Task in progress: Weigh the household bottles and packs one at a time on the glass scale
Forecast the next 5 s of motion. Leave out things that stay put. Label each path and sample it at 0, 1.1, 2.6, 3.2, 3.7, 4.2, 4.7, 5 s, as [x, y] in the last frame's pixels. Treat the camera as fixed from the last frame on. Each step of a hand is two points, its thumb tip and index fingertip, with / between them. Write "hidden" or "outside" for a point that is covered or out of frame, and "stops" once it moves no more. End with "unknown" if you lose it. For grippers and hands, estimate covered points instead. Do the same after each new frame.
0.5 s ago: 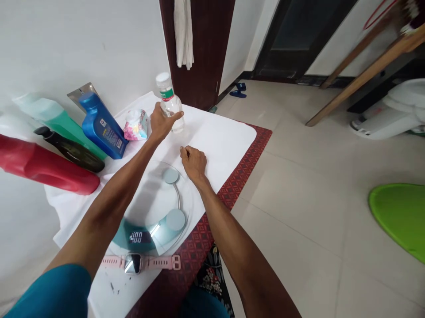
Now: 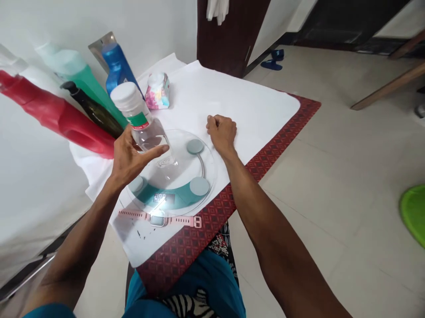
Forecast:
clear water bottle with white cap and green label: [146, 133] [173, 131] [124, 119] [119, 120] stops
pink and white wipes pack: [158, 91] [158, 91] [158, 91] [158, 91] [158, 91] [160, 95] [172, 90] [170, 118]
left hand: [169, 145]/[150, 134] [123, 149]/[128, 156] [130, 154]/[135, 161] [131, 153]/[136, 160] [130, 152]/[136, 160] [132, 153]/[138, 159] stops
right hand: [208, 116]/[207, 129] [208, 117]/[209, 130] [115, 132]/[119, 114] [143, 108]/[152, 92] [151, 109]/[156, 81] [156, 102]/[160, 85] [166, 92]/[178, 78] [158, 129]/[175, 98]

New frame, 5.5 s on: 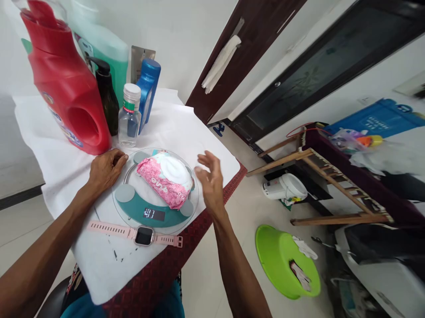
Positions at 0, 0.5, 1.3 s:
right hand: [191, 168]/[197, 157] [200, 167]/[200, 173] [156, 180]/[178, 151]

